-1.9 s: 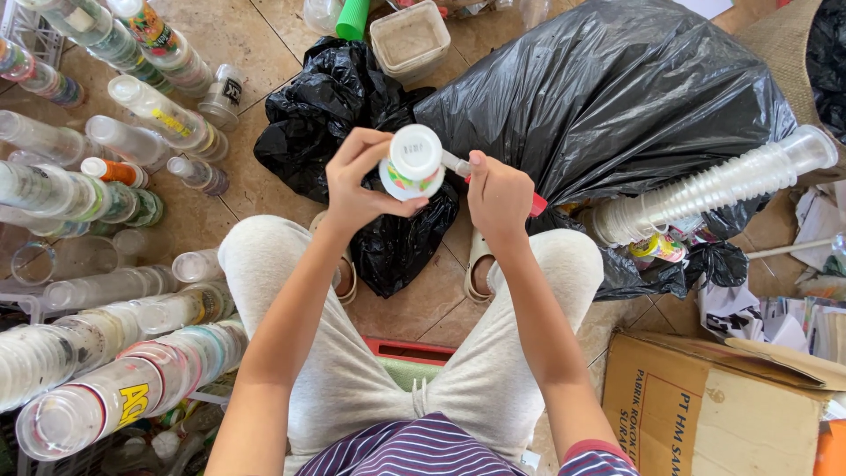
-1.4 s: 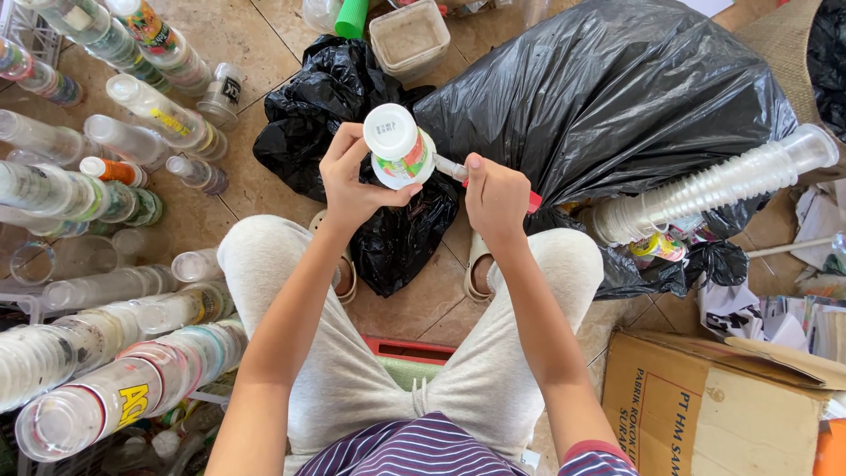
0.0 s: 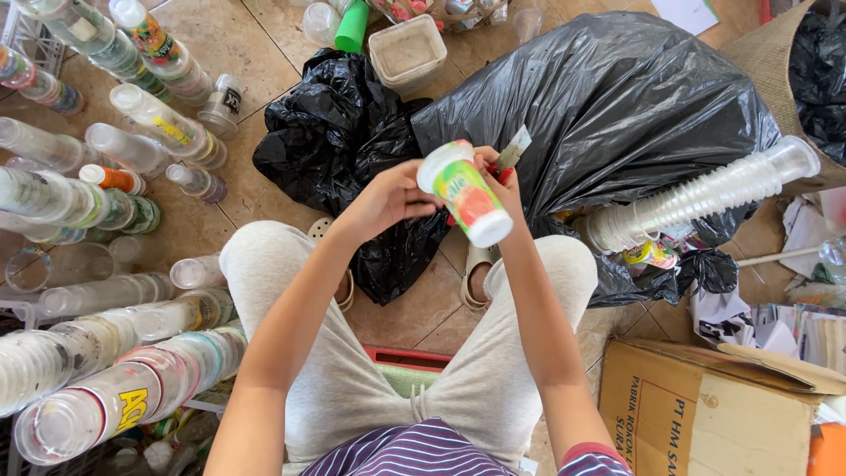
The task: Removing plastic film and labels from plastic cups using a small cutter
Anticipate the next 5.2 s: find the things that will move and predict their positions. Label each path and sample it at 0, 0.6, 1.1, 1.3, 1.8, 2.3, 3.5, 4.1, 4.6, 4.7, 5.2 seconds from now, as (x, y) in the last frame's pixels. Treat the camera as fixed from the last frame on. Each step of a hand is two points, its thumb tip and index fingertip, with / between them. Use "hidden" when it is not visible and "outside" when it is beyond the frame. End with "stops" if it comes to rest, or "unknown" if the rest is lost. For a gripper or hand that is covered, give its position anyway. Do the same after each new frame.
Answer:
white plastic cup with green and red label: (465, 193) (454, 246) (427, 150) (437, 158) (401, 159) (384, 180) (364, 169) (375, 171) (365, 170) (372, 173) (406, 185)
red-handled cutter knife: (494, 176) (487, 196) (505, 178) (494, 177) (487, 189) (480, 202) (464, 207) (465, 205) (469, 203) (468, 203) (486, 196)
left hand: (412, 185)/(438, 165) (432, 196)/(458, 224) (436, 203)/(401, 158) (452, 216)/(421, 174) (435, 187)/(398, 117) (416, 192)/(378, 164) (388, 174)/(340, 147) (394, 155)/(356, 151) (383, 156)/(344, 146) (394, 159)/(354, 150) (431, 171)/(399, 164)
right hand: (477, 159)/(468, 159) (454, 203)/(445, 205) (486, 141)/(474, 146) (465, 158)/(463, 148) (486, 156)/(452, 149) (446, 181)/(448, 188) (444, 182)/(447, 212) (443, 177)/(447, 206) (451, 178)/(450, 210) (451, 177)/(448, 209) (480, 163)/(466, 195)

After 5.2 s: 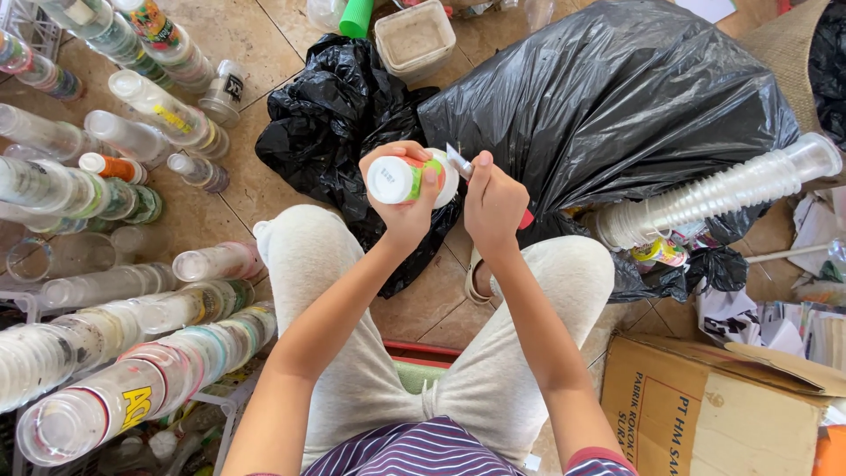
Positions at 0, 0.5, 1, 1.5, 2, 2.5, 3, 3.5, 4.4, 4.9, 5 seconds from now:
white plastic cup with green and red label: (411, 178) (402, 174) (406, 169) (405, 171) (401, 169) (395, 155) (400, 155) (400, 157) (376, 181) (360, 115) (357, 114)
red-handled cutter knife: (493, 190) (492, 203) (482, 202) (477, 201) (475, 201) (486, 186) (487, 196) (483, 189) (469, 187) (452, 175) (446, 174)
left hand: (437, 164)/(404, 156) (427, 165)/(397, 148) (427, 153)/(400, 142) (426, 154)/(401, 140) (420, 157)/(401, 139) (417, 149)/(392, 125) (426, 157)/(392, 124) (427, 160)/(393, 129) (408, 195)/(355, 169) (373, 112)/(327, 82) (370, 115)/(314, 83)
right hand: (487, 157)/(472, 189) (482, 172)/(471, 201) (484, 171)/(461, 199) (487, 168)/(462, 202) (488, 172)/(466, 209) (504, 158)/(483, 198) (482, 163)/(469, 197) (500, 154)/(467, 194) (448, 160)/(452, 179) (419, 139)/(424, 139) (436, 144)/(424, 155)

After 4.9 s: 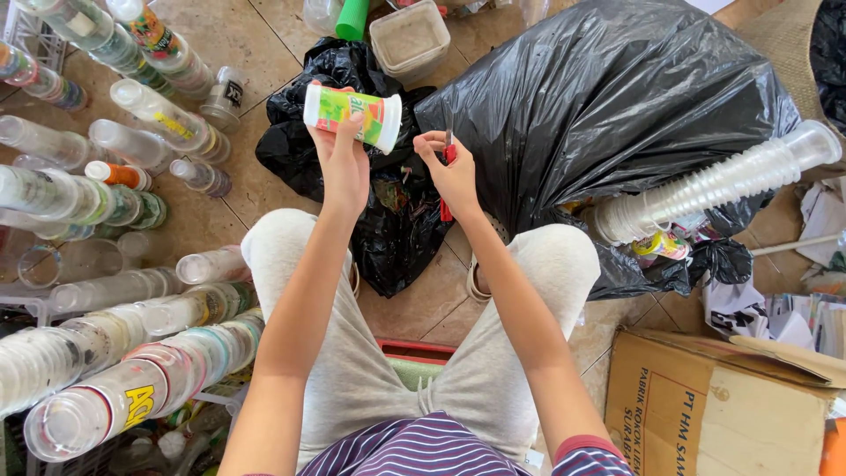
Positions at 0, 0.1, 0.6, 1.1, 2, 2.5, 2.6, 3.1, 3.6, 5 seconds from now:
white plastic cup with green and red label: (353, 116) (350, 115) (392, 171) (381, 160) (393, 171) (385, 165) (381, 163) (390, 165) (392, 170) (390, 119)
red-handled cutter knife: (448, 173) (441, 173) (442, 176) (443, 179) hidden hidden hidden (468, 174) (459, 178) (462, 167)
left hand: (365, 113)/(320, 84) (363, 116)/(307, 86) (419, 160)/(391, 155) (406, 147)/(379, 147) (422, 162)/(395, 155) (411, 156)/(387, 150) (405, 156)/(382, 150) (420, 163)/(397, 151) (421, 166)/(399, 154) (388, 129)/(376, 98)
right hand: (413, 138)/(419, 139) (430, 143)/(419, 154) (465, 151)/(443, 187) (460, 152)/(445, 191) (463, 146)/(448, 187) (465, 154)/(448, 195) (463, 155)/(445, 196) (452, 151)/(454, 169) (442, 150)/(444, 183) (449, 135)/(438, 122)

